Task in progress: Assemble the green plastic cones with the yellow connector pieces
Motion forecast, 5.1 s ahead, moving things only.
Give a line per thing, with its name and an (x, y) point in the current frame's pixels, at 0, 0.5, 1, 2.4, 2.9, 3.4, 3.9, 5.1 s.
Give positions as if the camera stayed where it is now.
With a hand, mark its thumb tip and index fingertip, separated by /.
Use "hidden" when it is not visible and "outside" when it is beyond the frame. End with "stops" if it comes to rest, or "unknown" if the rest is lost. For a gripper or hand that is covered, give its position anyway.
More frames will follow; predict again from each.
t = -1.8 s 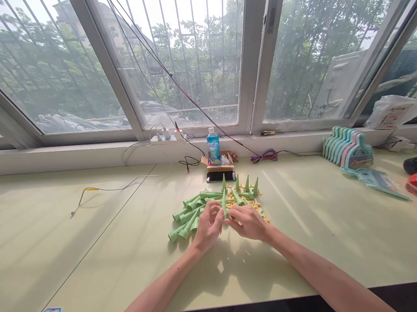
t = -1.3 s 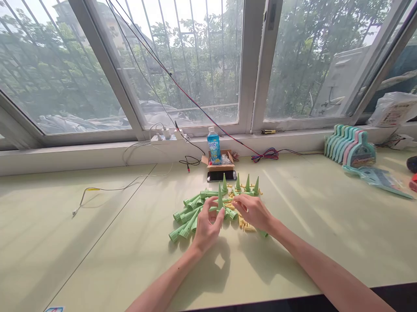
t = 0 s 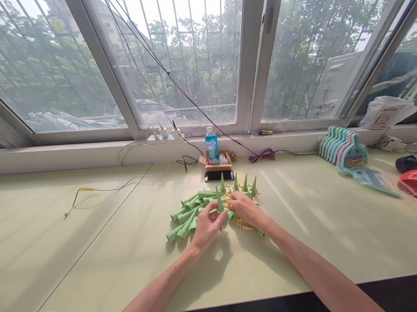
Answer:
right hand: (232, 204)/(235, 212) (234, 202)/(234, 209) (234, 200)/(231, 202) (230, 207)/(225, 208) (231, 207)/(226, 207) (231, 205)/(226, 208) (229, 208)/(225, 207) (229, 207)/(233, 217)

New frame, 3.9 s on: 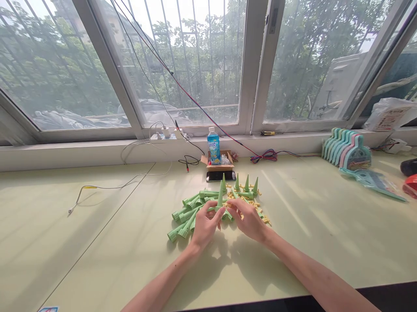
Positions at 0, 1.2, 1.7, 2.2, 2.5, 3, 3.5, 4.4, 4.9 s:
green plastic cone: (220, 199) (224, 206) (223, 206) (222, 208) (221, 212) (228, 221) (227, 221) (225, 208) (223, 212)
left hand: (225, 208)/(221, 207) (231, 217)/(223, 210) (229, 215)/(226, 207) (217, 203)/(222, 207) (220, 203)/(223, 209) (225, 208)/(225, 208) (226, 211)/(225, 206) (220, 206)/(222, 232) (220, 205)/(228, 233)
right hand: (230, 208)/(226, 207) (230, 207)/(235, 217) (230, 207)/(230, 214) (232, 207)/(229, 213) (231, 210)/(228, 213) (231, 207)/(231, 214) (230, 207)/(232, 216) (235, 205)/(233, 212) (233, 208)/(231, 216)

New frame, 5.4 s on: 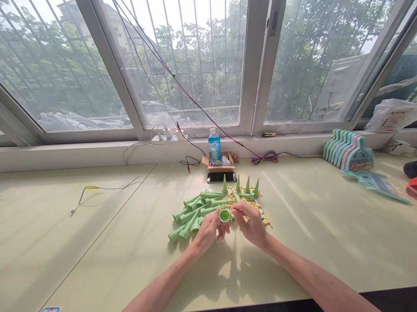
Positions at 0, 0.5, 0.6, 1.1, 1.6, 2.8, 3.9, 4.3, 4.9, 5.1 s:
left hand: (222, 208)/(231, 230) (224, 210)/(230, 222) (226, 211)/(231, 217) (229, 217)/(227, 212) (228, 213)/(227, 208) (230, 216)/(226, 212) (223, 208)/(234, 230) (226, 211)/(235, 218) (230, 217)/(235, 204) (229, 215)/(234, 205)

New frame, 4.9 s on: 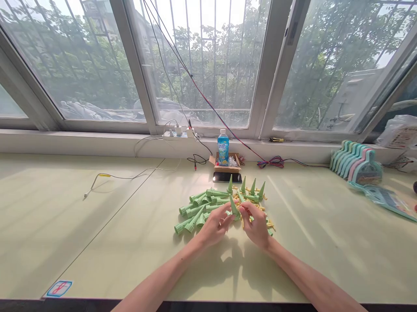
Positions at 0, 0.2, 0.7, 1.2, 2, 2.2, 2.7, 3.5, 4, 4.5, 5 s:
green plastic cone: (235, 209) (234, 209) (236, 207) (230, 213) (234, 222) (234, 221) (231, 212) (231, 211) (232, 210) (235, 207) (233, 215)
left hand: (235, 215)/(240, 203) (233, 213)/(239, 204) (236, 211)/(232, 217) (230, 204)/(232, 228) (236, 212)/(227, 214) (236, 213)/(230, 211) (235, 211)/(233, 209) (232, 212)/(231, 209) (233, 213)/(232, 206) (228, 205)/(231, 225) (227, 200)/(233, 235)

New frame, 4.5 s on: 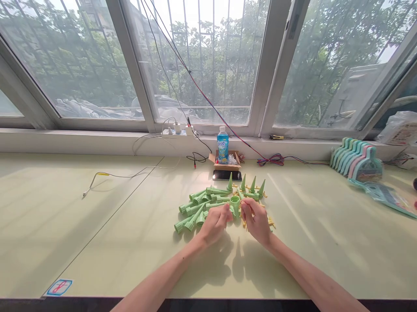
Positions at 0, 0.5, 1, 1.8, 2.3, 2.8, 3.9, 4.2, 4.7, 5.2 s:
green plastic cone: (235, 205) (233, 213) (233, 212) (232, 212) (233, 205) (233, 204) (237, 208) (234, 211) (238, 216) (235, 212)
left hand: (228, 203)/(231, 224) (227, 198)/(234, 233) (226, 200)/(238, 236) (229, 203)/(240, 223) (238, 213)/(238, 209) (237, 214)/(238, 207) (231, 205)/(230, 221) (232, 205)/(233, 228) (237, 211)/(231, 221) (239, 217)/(231, 220)

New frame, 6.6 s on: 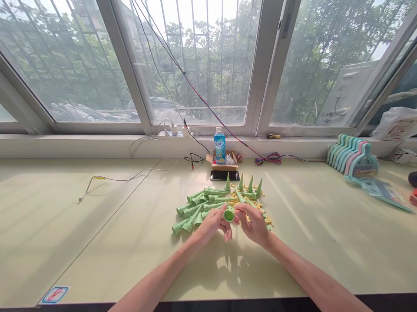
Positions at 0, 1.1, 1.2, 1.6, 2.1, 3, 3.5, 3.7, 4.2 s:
left hand: (228, 203)/(236, 228) (236, 215)/(236, 214) (236, 214)/(235, 214) (233, 211)/(234, 213) (233, 211)/(236, 207) (229, 204)/(229, 225) (235, 213)/(227, 217) (236, 213)/(228, 218) (223, 200)/(231, 226)
right hand: (238, 211)/(237, 220) (237, 208)/(238, 217) (236, 208)/(237, 215) (236, 207)/(237, 212) (236, 204)/(237, 213) (237, 206)/(238, 216) (239, 206)/(242, 219) (239, 205)/(242, 218) (240, 205)/(240, 214)

